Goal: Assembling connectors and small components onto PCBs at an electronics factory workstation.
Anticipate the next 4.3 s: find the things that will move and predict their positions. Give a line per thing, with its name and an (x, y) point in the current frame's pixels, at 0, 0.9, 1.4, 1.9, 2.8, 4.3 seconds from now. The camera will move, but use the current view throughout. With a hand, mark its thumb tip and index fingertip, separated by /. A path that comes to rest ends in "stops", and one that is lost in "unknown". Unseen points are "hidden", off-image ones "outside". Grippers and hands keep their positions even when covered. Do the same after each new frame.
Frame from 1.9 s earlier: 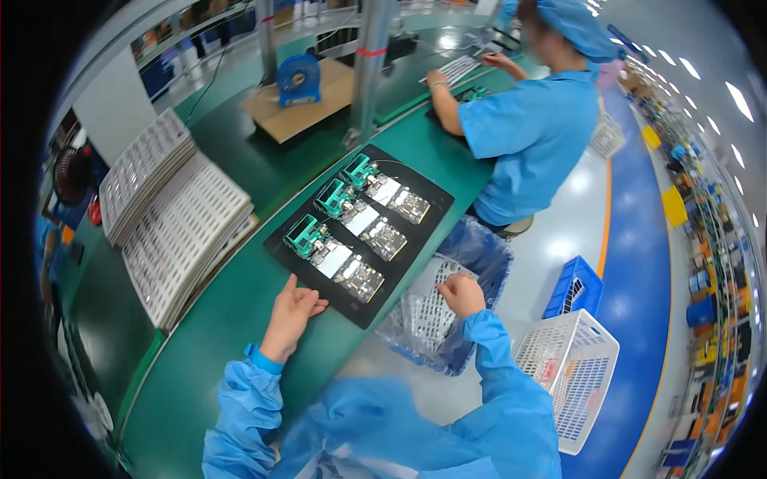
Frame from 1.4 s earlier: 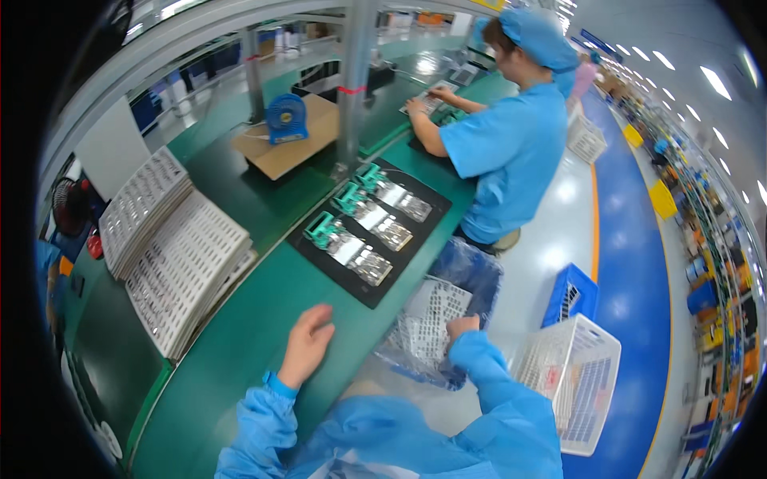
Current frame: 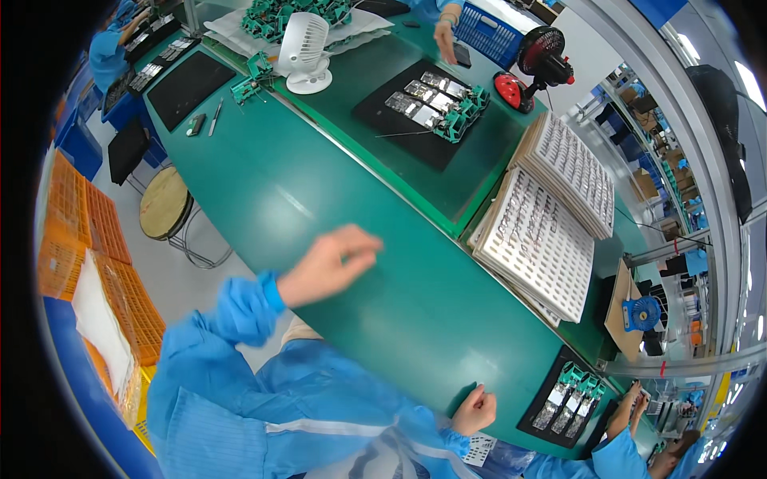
black mat with three circuit boards: (419, 114) (440, 100) (435, 109) (377, 215) (366, 231) (447, 294)
left hand: (369, 260)/(377, 247) (385, 117)/(365, 100) (393, 132)/(373, 122) (357, 309)/(359, 308) (275, 176)/(273, 170) (443, 233)/(465, 216)
right hand: (480, 387)/(473, 404) (489, 371)/(483, 389) (488, 376)/(482, 393) (409, 342)/(406, 324) (420, 325)/(415, 312) (553, 194)/(561, 206)

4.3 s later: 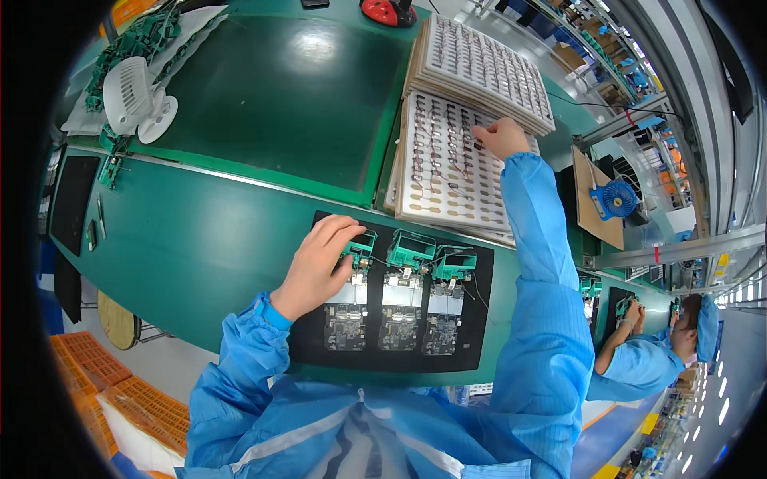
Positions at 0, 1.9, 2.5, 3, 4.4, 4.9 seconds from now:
small wired component: (476, 132) (464, 262) (470, 291) (478, 276) hidden hidden
small wired component: hidden hidden hidden hidden (443, 294) (413, 263)
left hand: (346, 259)/(361, 230) (405, 277)/(416, 236) (461, 295)/(467, 287) (473, 274)/(478, 271) (432, 297)/(439, 289) (413, 257)/(418, 249)
right hand: (470, 131)/(486, 140) (473, 255)/(467, 265) (467, 309)/(464, 308) (479, 290)/(482, 288) (452, 305)/(452, 297) (417, 280)/(413, 273)

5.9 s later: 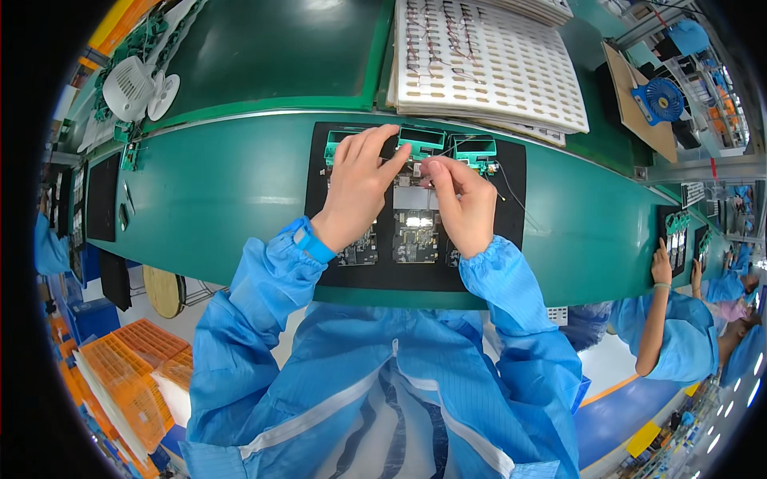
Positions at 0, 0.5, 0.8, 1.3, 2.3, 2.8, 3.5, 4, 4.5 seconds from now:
small wired component: hidden (409, 192) (374, 213) (332, 198) (333, 162) (331, 161) (331, 161) hidden hidden
left hand: (374, 169)/(408, 146) (380, 215)/(392, 193) (369, 231)/(365, 220) (315, 203)/(316, 196) (316, 175)/(327, 153) (310, 174)/(326, 152) (303, 173)/(323, 155) (304, 174)/(319, 161) (303, 174)/(310, 165)
right hand: (431, 166)/(427, 161) (406, 187)/(398, 195) (367, 200)/(365, 223) (325, 208)/(329, 205) (341, 181)/(353, 185) (453, 175)/(453, 177) (466, 162)/(470, 168) (391, 161)/(397, 164) (390, 166)/(385, 162)

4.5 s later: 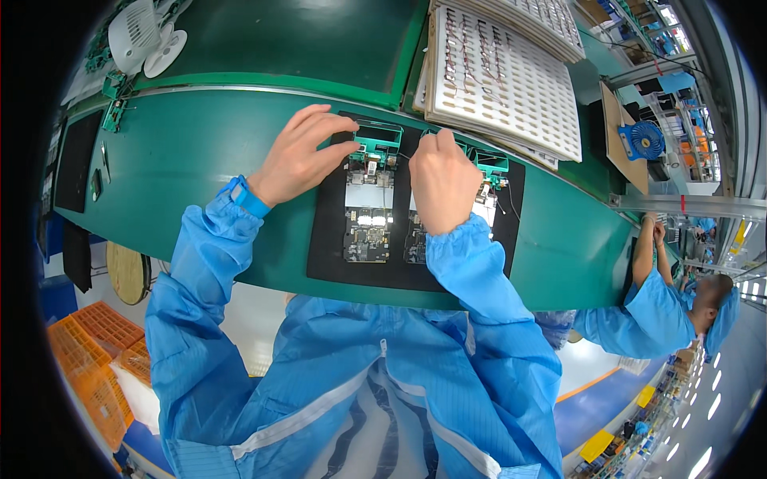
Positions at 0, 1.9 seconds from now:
black mat with three circuit boards: (411, 204) (469, 200)
left hand: (337, 153)/(352, 145) (425, 218)/(426, 182)
right hand: (429, 162)/(428, 157) (536, 321)/(537, 320)

